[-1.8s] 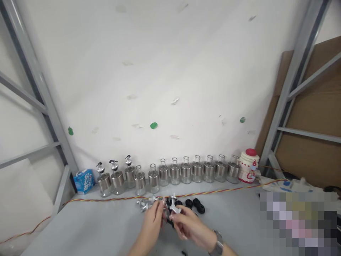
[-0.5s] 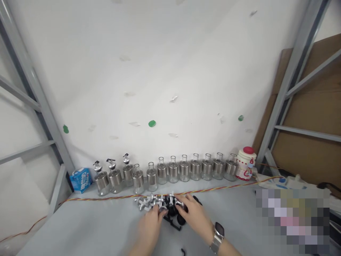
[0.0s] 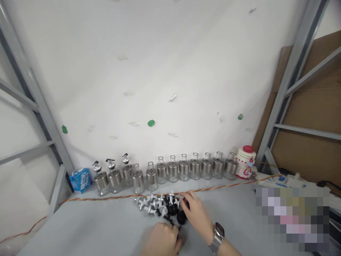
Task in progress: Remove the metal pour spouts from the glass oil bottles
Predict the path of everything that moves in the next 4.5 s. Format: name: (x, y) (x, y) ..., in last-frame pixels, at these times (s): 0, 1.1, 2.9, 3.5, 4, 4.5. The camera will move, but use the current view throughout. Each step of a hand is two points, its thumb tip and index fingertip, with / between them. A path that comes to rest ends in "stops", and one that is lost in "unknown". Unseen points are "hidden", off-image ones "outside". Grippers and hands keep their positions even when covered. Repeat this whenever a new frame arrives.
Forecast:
glass oil bottle with steel sleeve: (102, 183) (102, 183) (80, 186) (154, 207) (153, 205) (152, 206)
glass oil bottle with steel sleeve: (138, 180) (141, 173) stops
metal pour spout: (97, 167) (97, 167) (55, 175) (182, 221) (177, 220) (177, 229)
left hand: (183, 237)/(178, 239) (150, 183)/(143, 185) (89, 176)/(69, 185) (161, 215)/(169, 209) (158, 212)/(166, 202) (161, 214)/(168, 210)
right hand: (183, 198)/(178, 195) (175, 214)/(168, 202) (181, 195)/(172, 203) (178, 195)/(174, 222) (171, 226)/(176, 234) (172, 242)/(173, 240)

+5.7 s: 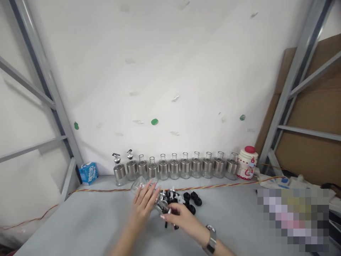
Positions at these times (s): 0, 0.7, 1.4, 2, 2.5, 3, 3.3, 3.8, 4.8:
glass oil bottle with steel sleeve: (147, 193) (145, 196) (147, 196) (147, 197) (145, 196) (145, 195) (146, 195) (146, 197) (115, 187)
metal pour spout: (168, 211) (170, 212) (168, 211) (169, 215) (168, 214) (168, 211) (168, 214) (169, 208) (177, 221)
left hand: (152, 199)/(159, 189) (152, 197)/(159, 190) (150, 196)/(157, 190) (151, 197)/(159, 192) (151, 198)/(159, 194) (151, 197)/(158, 194) (154, 197)/(160, 197) (148, 199)/(159, 192) (126, 181)/(112, 180)
right hand: (162, 216)/(164, 218) (166, 216)/(166, 211) (163, 217)/(164, 215) (165, 220)/(166, 213) (163, 217)/(165, 225) (163, 218)/(163, 209) (163, 219)/(166, 225) (172, 214)/(167, 202) (169, 210)/(166, 219)

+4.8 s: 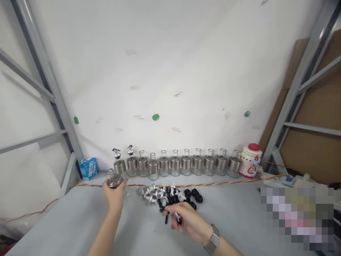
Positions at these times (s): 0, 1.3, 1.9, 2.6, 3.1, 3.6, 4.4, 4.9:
glass oil bottle with steel sleeve: (114, 181) (108, 173) (109, 172) stops
metal pour spout: (177, 218) (177, 221) (176, 221) (176, 222) (176, 223) (177, 218) (177, 209) (174, 204)
left hand: (127, 176)/(112, 176) (115, 179)/(104, 177) (114, 179)/(104, 179) (114, 181)/(106, 176) unknown
right hand: (170, 206)/(166, 215) (167, 212)/(165, 218) (166, 213)/(165, 219) (165, 214)/(166, 219) (165, 215)/(165, 220) (168, 205)/(167, 211) (175, 192)/(172, 204) (174, 193)/(175, 212)

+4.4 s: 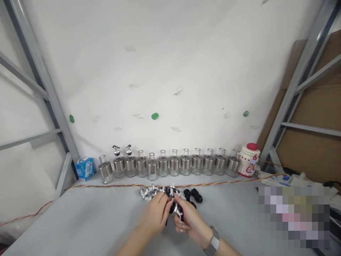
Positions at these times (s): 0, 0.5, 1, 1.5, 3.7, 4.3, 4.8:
metal pour spout: (176, 210) (173, 205) (173, 207) (170, 207) (165, 209) (167, 203) (170, 200)
black spout stopper: (172, 208) (168, 204) (167, 205) (167, 202) (160, 209) (154, 201) (151, 202)
left hand: (168, 202)/(171, 204) (167, 200)/(168, 203) (166, 200)/(169, 206) (167, 195)/(167, 210) (165, 195)/(164, 210) (153, 188)/(155, 203) (152, 190)/(149, 194)
right hand: (175, 193)/(171, 205) (173, 194)/(174, 212) (172, 195)/(174, 216) (171, 199)/(169, 215) (170, 214)/(165, 211) (169, 205)/(169, 209) (170, 198)/(170, 203)

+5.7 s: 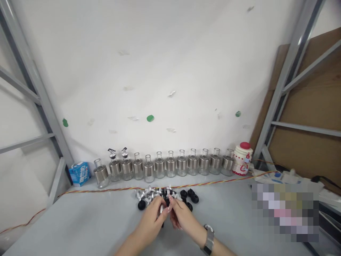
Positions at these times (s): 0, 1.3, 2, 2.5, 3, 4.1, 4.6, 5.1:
metal pour spout: (163, 209) (151, 200) (153, 200) (153, 200) (159, 208) (143, 199) (140, 193) (143, 199)
left hand: (169, 207)/(169, 209) (150, 186)/(154, 194) (154, 190)/(157, 189) (155, 190)/(155, 188) unknown
right hand: (170, 194)/(168, 209) (172, 193)/(171, 208) (170, 195)/(169, 209) (169, 198)/(168, 210) (165, 206)/(166, 212) (164, 207)/(168, 216) (170, 214)/(171, 215) (173, 211)/(170, 210)

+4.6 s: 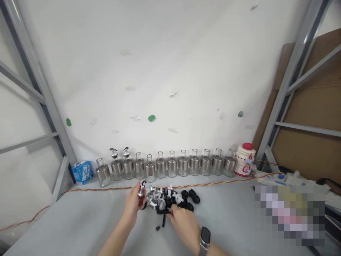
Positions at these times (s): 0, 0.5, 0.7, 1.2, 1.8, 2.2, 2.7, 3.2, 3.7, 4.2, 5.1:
metal pour spout: (141, 192) (144, 199) (144, 199) (162, 207) (160, 213) (161, 214) (164, 213) (164, 215) (165, 215) (165, 216) (166, 218)
left hand: (142, 181)/(145, 191) (148, 185)/(146, 197) (148, 184)/(147, 197) (160, 200)/(167, 202) (162, 194)/(164, 212) (160, 194)/(165, 214) (163, 197)/(166, 211) (164, 199)/(165, 218) (162, 200)/(165, 222) stops
right hand: (171, 214)/(172, 215) (174, 210)/(171, 209) (171, 208)/(169, 205) (164, 211)/(164, 211) (164, 213)/(164, 209) (165, 213)/(164, 206) (167, 207)/(168, 206) (168, 208)/(167, 211) (169, 209)/(166, 210) (167, 208)/(168, 213) (169, 208)/(168, 215)

